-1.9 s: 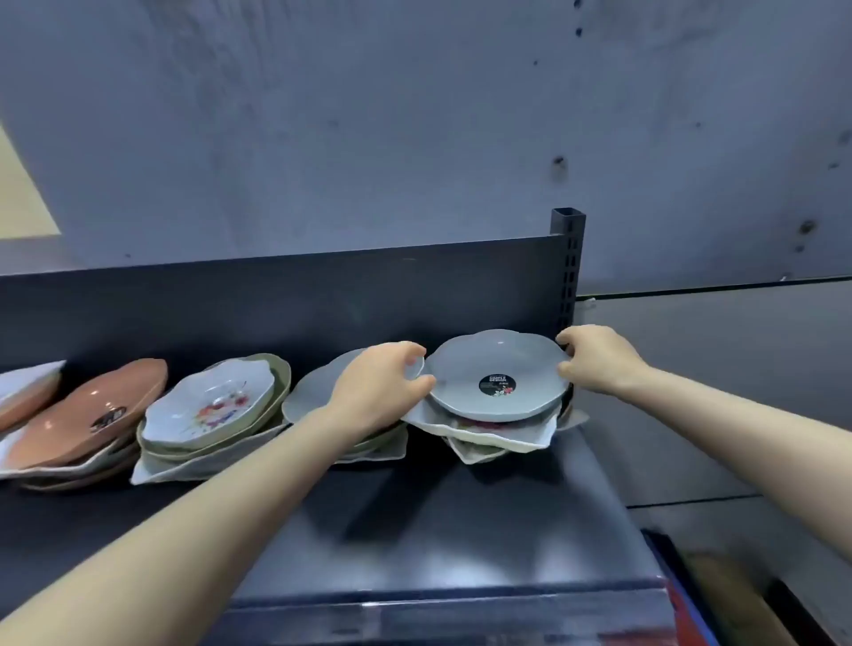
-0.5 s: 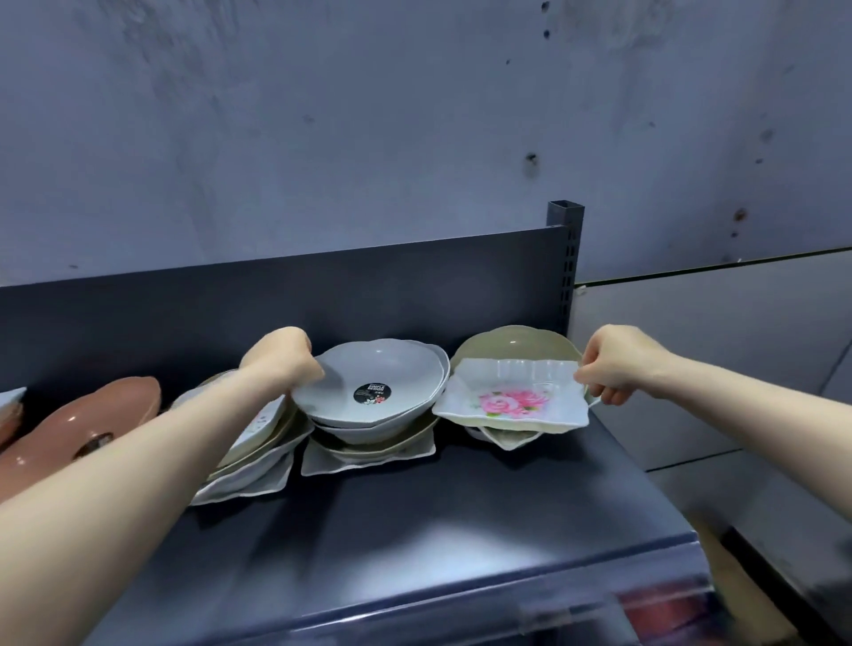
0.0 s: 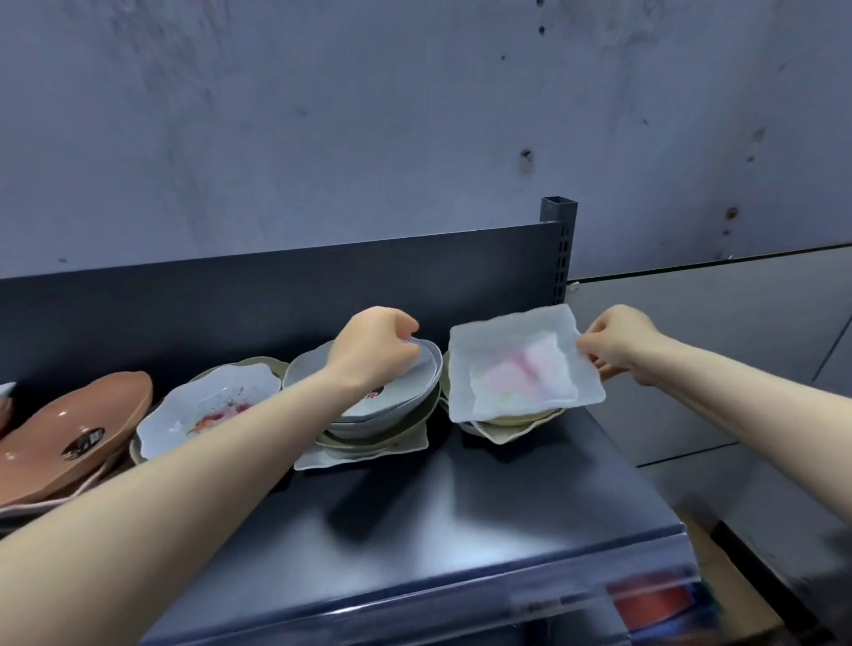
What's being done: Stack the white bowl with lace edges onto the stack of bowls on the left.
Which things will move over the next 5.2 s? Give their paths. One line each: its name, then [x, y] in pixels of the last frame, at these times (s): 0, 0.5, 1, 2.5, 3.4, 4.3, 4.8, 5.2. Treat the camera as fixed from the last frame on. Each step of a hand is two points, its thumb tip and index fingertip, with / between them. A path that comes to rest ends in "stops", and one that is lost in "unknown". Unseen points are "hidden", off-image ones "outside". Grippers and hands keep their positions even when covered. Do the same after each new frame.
white square plate with pink roses: [522, 365] [596, 343] [614, 341] [513, 310] [610, 355] [545, 387] [511, 410] [516, 421]
green scalloped bowl with black sticker: [513, 420] [513, 420] [535, 381] [366, 347] [377, 360] stops
white square plate with pink roses: [503, 433] [503, 433] [536, 421] [360, 390] stops
white lace-edged bowl with multicolour flowers: hidden hidden hidden [545, 432] [542, 432] [495, 293] [420, 299] [326, 313]
left hand: [403, 346]/[416, 325] [477, 434]/[476, 433] [479, 444]/[484, 412] [275, 384]/[293, 386] [501, 462]/[489, 450] [446, 325]/[442, 317] [369, 334]/[366, 325] [272, 347]/[268, 343]
right hand: [589, 347]/[588, 361] [669, 336]/[661, 347] [691, 338]/[685, 348] [577, 310]/[581, 306] [678, 358]/[673, 363] [610, 374]/[606, 380] [572, 395]/[570, 407] [529, 365]/[518, 370]

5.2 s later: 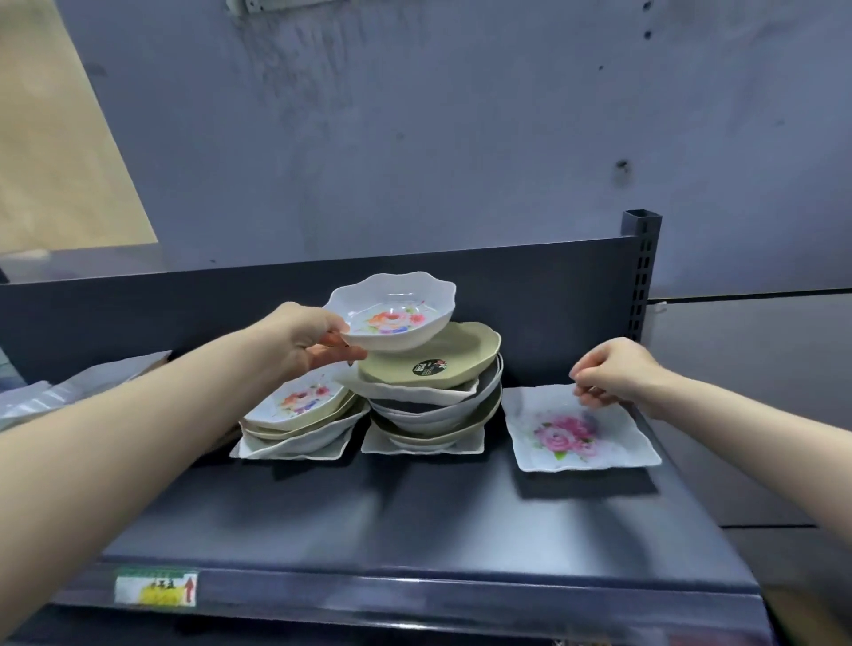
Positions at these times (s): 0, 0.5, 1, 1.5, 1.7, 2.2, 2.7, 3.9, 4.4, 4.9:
grey scalloped bowl with black sticker: [429, 406] [429, 406] [429, 406] [429, 406] [429, 406] [429, 406] [429, 406] [429, 406] [429, 406] [434, 362]
green scalloped bowl with black sticker: [431, 357] [419, 357] [380, 315] [205, 374] [178, 392] stops
white square plate with pink roses: [419, 390] [419, 390] [419, 390] [419, 390] [419, 390] [430, 374] [470, 359] [573, 428] [585, 436] [585, 436]
white lace-edged bowl with multicolour flowers: [390, 313] [320, 320] [247, 309] [132, 323] [153, 326] [299, 323] [348, 317] [419, 346] [392, 340] [281, 330]
left hand: [344, 338]/[342, 335] [278, 342]/[282, 339] [203, 332]/[217, 327] [91, 344]/[105, 340] [118, 344]/[128, 341] [259, 340]/[268, 340] [308, 336]/[314, 336] [377, 365]/[377, 364] [352, 365]/[353, 362] [240, 355]/[245, 356]
right hand: [590, 383]/[576, 386] [488, 366]/[489, 366] [457, 332]/[462, 326] [265, 359]/[266, 351] [300, 340]/[302, 340] [477, 371]/[474, 381] [514, 347]/[523, 336] [653, 436]/[645, 426] [516, 360]/[518, 370] [504, 349]/[503, 345]

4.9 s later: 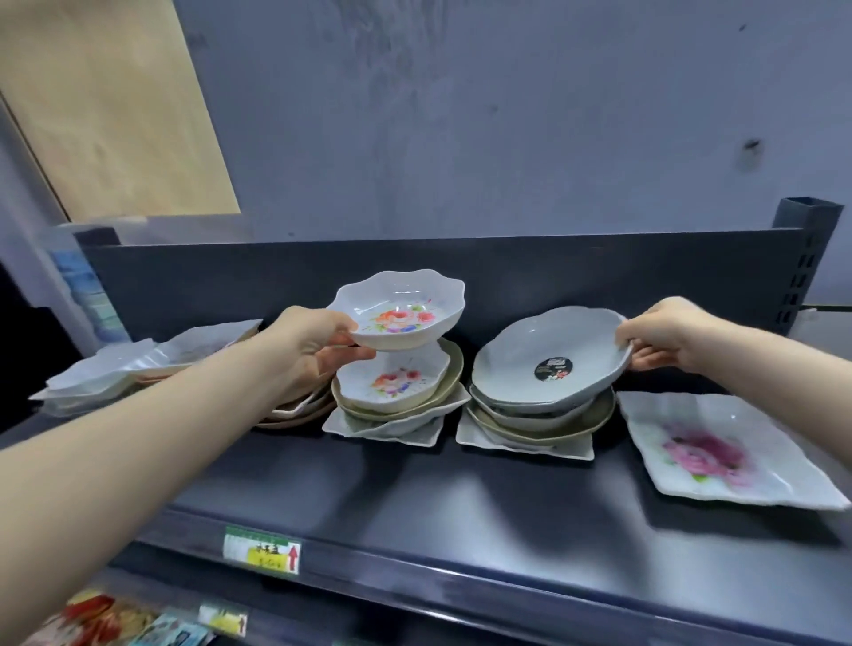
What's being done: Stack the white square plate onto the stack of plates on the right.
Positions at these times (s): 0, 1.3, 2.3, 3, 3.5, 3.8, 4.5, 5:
grey scalloped bowl with black sticker: [551, 357] [383, 369] stops
grey scalloped bowl: [549, 402] [391, 401] stops
white lace-edged bowl with multicolour flowers: [398, 310] [382, 307] [419, 329] [416, 350] [427, 348] [429, 345] [266, 281] [197, 298]
white lace-edged bowl with pink and orange flowers: [535, 420] [532, 392] [495, 279] [432, 318] [441, 314] [442, 311] [281, 250] [218, 268]
green scalloped bowl with black sticker: [543, 434] [543, 434] [543, 434] [543, 434] [543, 434] [532, 394] [453, 256] [276, 332]
left hand: [354, 333]/[356, 334] [340, 326]/[347, 325] [374, 319]/[382, 317] [377, 309]/[389, 321] [387, 335]/[395, 330] [388, 334]/[397, 325] [215, 275]/[229, 267] [153, 293]/[165, 290]
right hand: [627, 350]/[625, 345] [600, 382]/[585, 386] [561, 300]/[552, 289] [500, 320]/[482, 315] [627, 405]/[624, 409] [617, 424]/[610, 416] [491, 179]/[492, 184] [347, 307]/[349, 309]

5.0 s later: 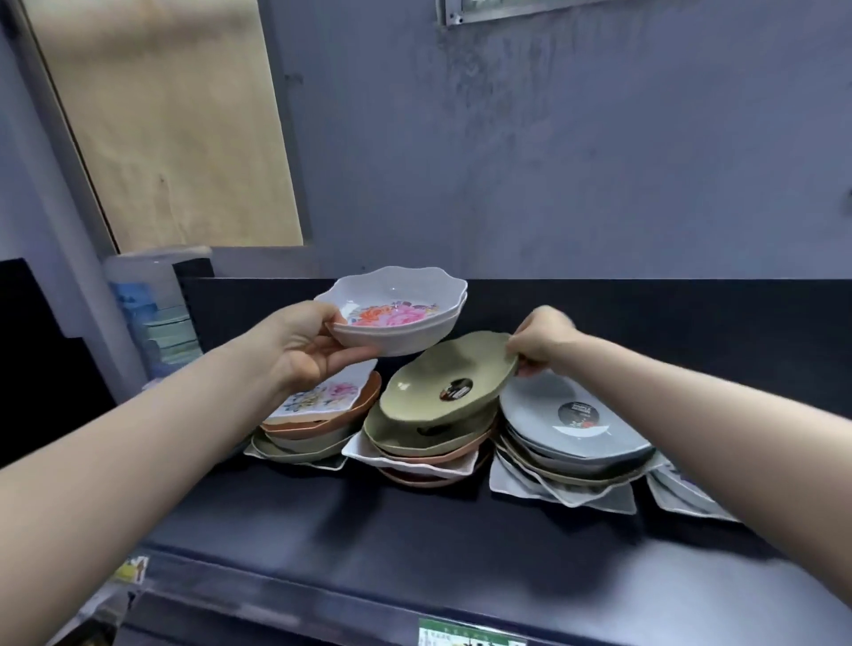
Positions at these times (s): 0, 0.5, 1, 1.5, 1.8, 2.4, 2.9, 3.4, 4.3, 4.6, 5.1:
white lace-edged bowl with multicolour flowers: [395, 341] [523, 357] [596, 376] [597, 406] [603, 404] [626, 416] [644, 419] [647, 420] [770, 453] [799, 513] [776, 534]
white lace-edged bowl with pink and orange flowers: [393, 306] [525, 322] [599, 335] [597, 365] [597, 371] [629, 402] [647, 408] [649, 410] [773, 442] [802, 502] [779, 525]
green scalloped bowl with black sticker: [450, 378] [405, 404] stops
white lace-edged bowl with multicolour flowers: [692, 490] [692, 490] [722, 460] [756, 285] [661, 329] [640, 358] [659, 361] [665, 363] [798, 390] [820, 451] [789, 480]
white square plate with mixed flowers: [686, 506] [686, 506] [686, 506] [686, 506] [686, 506] [686, 506] [686, 506] [686, 506] outside outside outside
left hand: [349, 335]/[362, 332] [482, 346]/[498, 344] [564, 358]/[574, 352] [563, 372]/[576, 370] [568, 355]/[577, 362] [569, 345]/[594, 363] [618, 375]/[618, 373] [621, 391]/[635, 388] [752, 430]/[767, 423] [798, 498]/[816, 484] [802, 537]/[814, 511]
right hand: [518, 351]/[511, 353] [829, 476]/[804, 482] [816, 472]/[800, 473] outside/[850, 291] [756, 336]/[751, 335] [730, 349]/[714, 350] [721, 335]/[709, 349] [811, 434]/[791, 441] outside outside outside

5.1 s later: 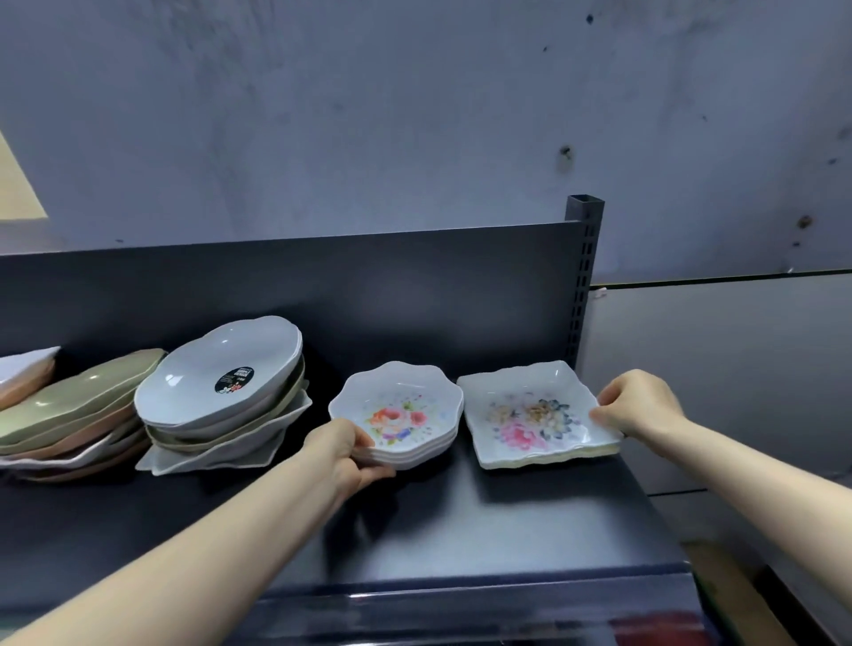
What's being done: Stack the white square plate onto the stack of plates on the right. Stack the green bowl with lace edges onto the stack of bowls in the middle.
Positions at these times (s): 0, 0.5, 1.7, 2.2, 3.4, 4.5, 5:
grey scalloped bowl with black sticker: [220, 372] [220, 372] [220, 372] [201, 366] [51, 373] [18, 390] [18, 390]
grey scalloped bowl: hidden hidden hidden [222, 417] [63, 419] hidden hidden
white square plate with mixed flowers: [537, 416] [528, 415] [491, 415] stops
white lace-edged bowl with multicolour flowers: hidden hidden hidden [218, 432] [204, 393] [385, 372] [387, 389]
left hand: [365, 460]/[372, 437] [366, 456]/[369, 428] [174, 382]/[199, 353] [48, 374]/[75, 357] outside/[8, 375] [227, 385]/[255, 370] [154, 420]/[178, 395]
right hand: [605, 419]/[606, 423] [591, 424]/[585, 416] [354, 349]/[342, 350] [297, 348]/[283, 356] [281, 372]/[283, 372] [461, 373]/[446, 363] [443, 368]/[426, 368]

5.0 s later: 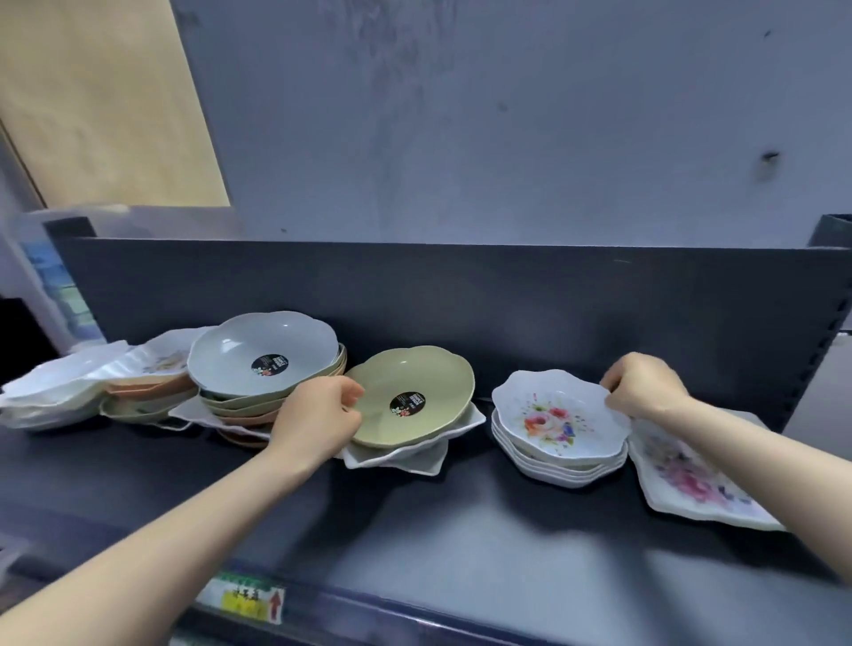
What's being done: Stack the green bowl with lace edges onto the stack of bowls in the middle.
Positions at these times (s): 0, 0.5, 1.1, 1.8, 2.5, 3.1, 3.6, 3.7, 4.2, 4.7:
white lace-edged bowl with multicolour flowers: [560, 417] [555, 434] stops
green scalloped bowl with black sticker: [406, 396] [403, 394] [421, 389] [284, 336] [270, 350] stops
white square plate with mixed flowers: [413, 449] [413, 449] [413, 449] [418, 419] [447, 384] [655, 400] [741, 449] [736, 456] [714, 461] [716, 470]
white lace-edged bowl with pink and orange flowers: [367, 435] [367, 435] [367, 435] [367, 435] [367, 435] [407, 424] [411, 401] [429, 381] [553, 411] [567, 416]
left hand: [346, 412]/[363, 390] [338, 432]/[336, 413] [345, 413]/[347, 412] [196, 345]/[212, 345] [292, 301]/[312, 291] [386, 379]/[395, 378] [388, 342]/[398, 346] [398, 323]/[408, 327] [483, 399]/[493, 395] [487, 423]/[494, 434]
right hand: [624, 403]/[600, 400] [608, 383]/[583, 380] [512, 380]/[494, 377] [475, 377]/[460, 373] [511, 345]/[497, 344] [741, 407]/[730, 398] [836, 444]/[825, 441] [834, 453]/[823, 454] [784, 431]/[757, 427] [645, 416]/[636, 426]

